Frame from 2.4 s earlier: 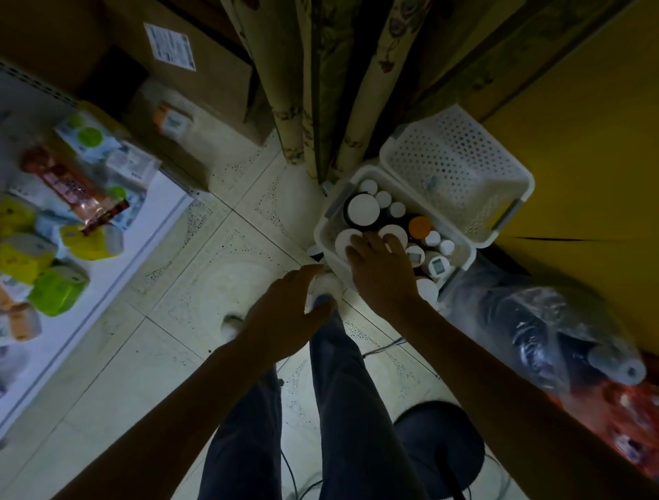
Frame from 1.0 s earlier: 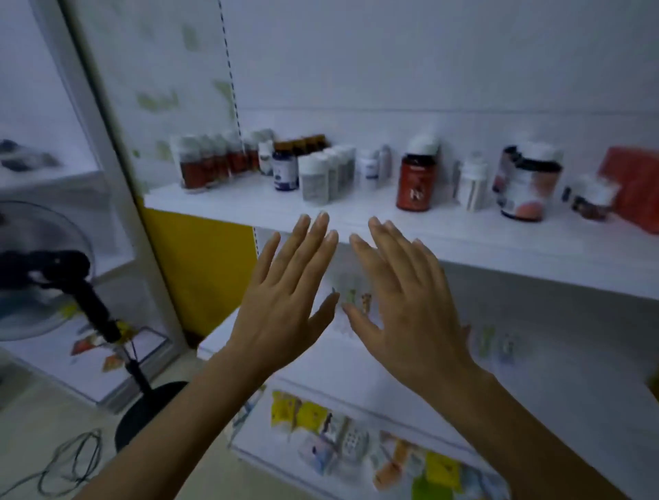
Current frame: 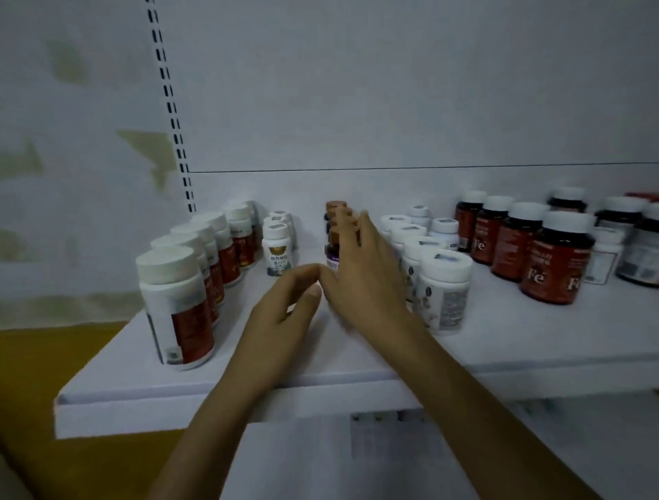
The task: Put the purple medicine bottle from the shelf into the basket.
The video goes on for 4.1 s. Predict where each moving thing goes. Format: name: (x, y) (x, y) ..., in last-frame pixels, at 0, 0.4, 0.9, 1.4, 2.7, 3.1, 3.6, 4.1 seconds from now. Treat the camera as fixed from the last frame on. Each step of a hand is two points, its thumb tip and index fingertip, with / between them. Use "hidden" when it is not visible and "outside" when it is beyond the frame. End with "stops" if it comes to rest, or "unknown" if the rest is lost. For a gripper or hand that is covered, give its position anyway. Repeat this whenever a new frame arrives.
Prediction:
purple medicine bottle with orange cap: (333, 253) (336, 277) (330, 268) (344, 275) (330, 293) (304, 303) outside hidden
left hand: (315, 286)/(325, 265) (313, 279)/(307, 245) (306, 285)/(313, 261) (328, 304)/(313, 247) (337, 321)/(307, 277) (336, 310)/(302, 277) outside unknown
right hand: (320, 262)/(342, 202) (317, 285)/(335, 240) (323, 278)/(336, 242) (324, 284)/(343, 246) (326, 282)/(345, 252) unknown

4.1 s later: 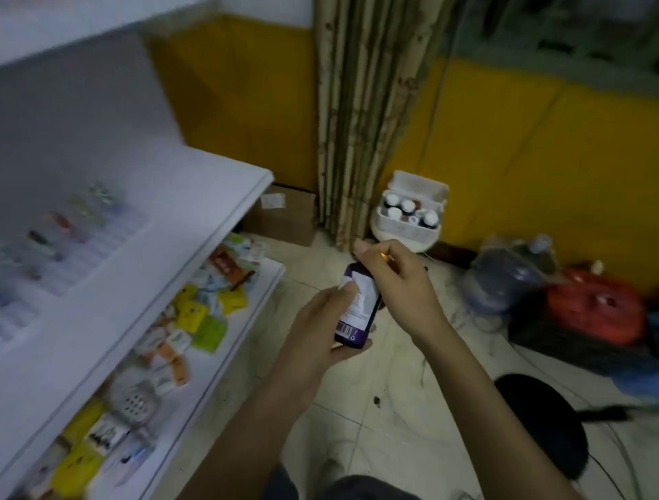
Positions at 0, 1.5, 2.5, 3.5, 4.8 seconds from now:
purple medicine bottle with orange cap: (359, 301) (444, 149) (435, 187) (442, 154) hidden
left hand: (359, 290)/(365, 291) (426, 156)/(421, 150) (424, 186)/(414, 184) (383, 185)/(371, 163) unknown
right hand: (358, 240)/(365, 265) (441, 161)/(448, 166) (437, 195)/(439, 197) (386, 178)/(385, 165) unknown

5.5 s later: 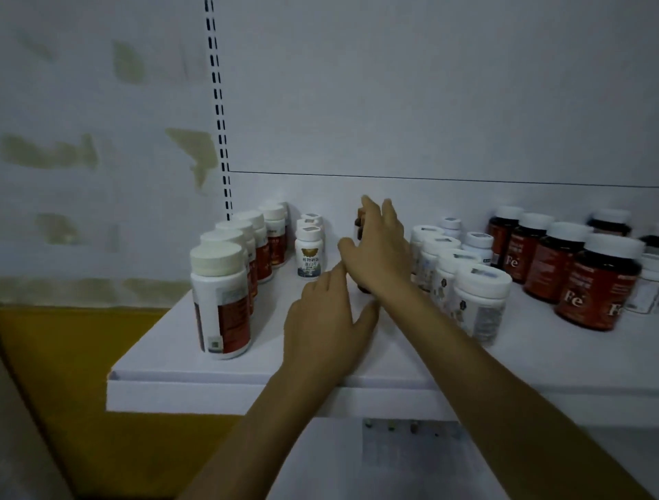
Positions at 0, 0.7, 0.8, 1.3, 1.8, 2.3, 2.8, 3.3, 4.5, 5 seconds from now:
purple medicine bottle with orange cap: (420, 285) (350, 281) (346, 276) (342, 277) (335, 274) (344, 278) (346, 289) (358, 288) (379, 261) (379, 261)
purple medicine bottle with orange cap: (370, 230) (370, 230) (370, 230) (370, 230) (370, 230) (370, 230) (370, 230) (370, 230) (365, 185) (369, 175)
left hand: (378, 297)/(353, 258) (354, 308)/(342, 265) (350, 296)/(342, 268) (364, 318)/(336, 268) (360, 310)/(337, 266) (361, 311)/(344, 276) (347, 313)/(334, 245) (372, 315)/(351, 254) (370, 232)/(339, 185) (366, 224)/(327, 178)
right hand: (345, 231)/(366, 193) (352, 270)/(371, 242) (370, 256)/(385, 239) (333, 284)/(356, 251) (339, 271)/(340, 260) (335, 281)/(353, 255) (327, 288)/(356, 248) (355, 263)/(357, 246) (360, 172)/(362, 160) (401, 176)/(366, 141)

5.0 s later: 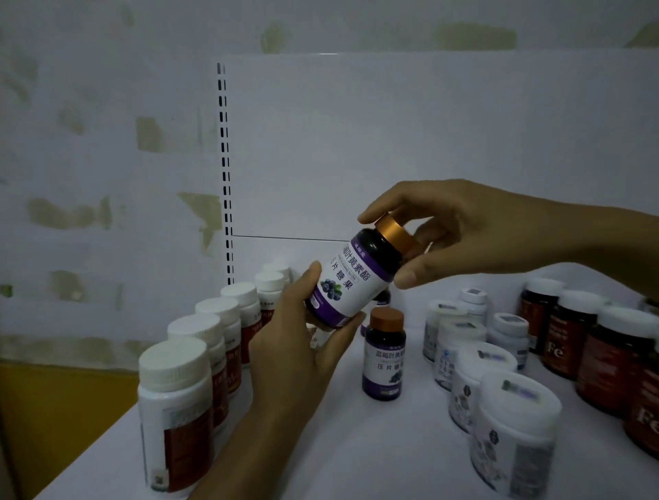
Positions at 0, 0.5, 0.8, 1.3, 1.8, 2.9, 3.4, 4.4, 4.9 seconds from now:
purple medicine bottle with orange cap: (358, 273) (357, 294) (362, 294) (344, 279) (383, 297) (383, 304) stops
purple medicine bottle with orange cap: (381, 297) (381, 297) (381, 297) (381, 297) hidden (366, 265) (354, 291) (372, 312) (393, 328)
left hand: (363, 318)/(317, 261) (380, 329)/(313, 241) (371, 320)/(336, 267) (360, 308)/(316, 247) (396, 372)/(374, 324) (370, 314)/(346, 267) (372, 320)/(347, 267) (363, 330)/(347, 299) (399, 355)/(364, 286)
right hand: (401, 272)/(360, 224) (388, 281)/(359, 259) (392, 297)/(354, 255) (383, 267)/(349, 240) (368, 291)/(374, 279) (358, 243)/(374, 243) (356, 236)/(354, 243) (386, 345)/(367, 298) (372, 251)/(421, 299)

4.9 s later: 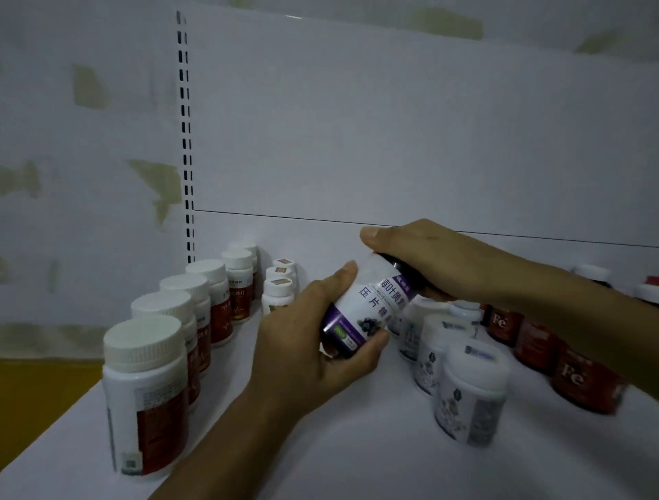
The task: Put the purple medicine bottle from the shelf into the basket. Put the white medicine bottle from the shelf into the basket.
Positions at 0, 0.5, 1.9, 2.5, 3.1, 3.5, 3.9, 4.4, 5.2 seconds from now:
purple medicine bottle with orange cap: (372, 302) outside hidden hidden hidden hidden hidden hidden hidden
left hand: (384, 325)/(348, 260) outside/(524, 444) unknown
right hand: (357, 225)/(401, 273) (617, 458)/outside unknown

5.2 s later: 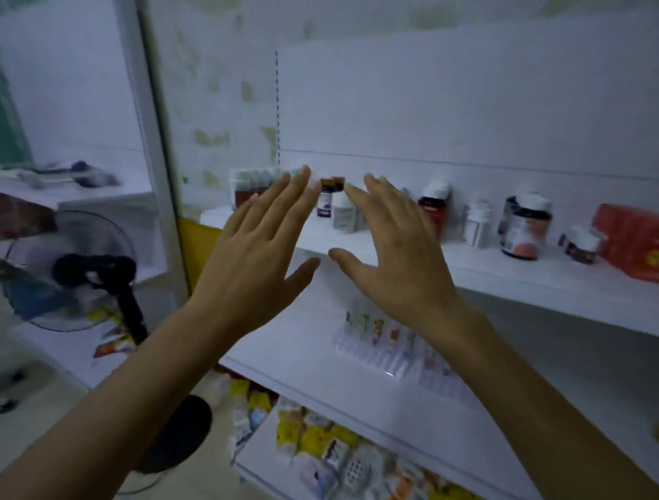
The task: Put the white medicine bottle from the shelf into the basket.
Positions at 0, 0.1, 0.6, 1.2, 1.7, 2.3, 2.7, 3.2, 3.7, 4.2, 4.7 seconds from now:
small white medicine bottle: hidden hidden (284, 175) (290, 182) (276, 193) (271, 198) (265, 195) (263, 186) (277, 180) (272, 178) (272, 178)
small white medicine bottle: hidden hidden hidden hidden (294, 183) (294, 183) (294, 183) (294, 183) (294, 183) (294, 183) (286, 154)
left hand: (321, 257)/(310, 182) (289, 241)/(278, 172) (229, 219)/(229, 182) (245, 204)/(251, 180) (280, 205)/(283, 185) (281, 214)/(282, 198) (277, 211)/(282, 192) (283, 204)/(282, 193) (292, 210)/(294, 198) (290, 203)/(295, 196) (288, 203)/(294, 195)
right hand: (331, 246)/(349, 185) (302, 226)/(316, 173) (263, 190)/(275, 169) (287, 185)/(293, 175) (282, 197)/(287, 183) (275, 202)/(287, 189) (270, 206)/(284, 191) (272, 197)/(282, 181) (290, 184)/(299, 174) (295, 159)/(315, 163) (293, 152)/(303, 150)

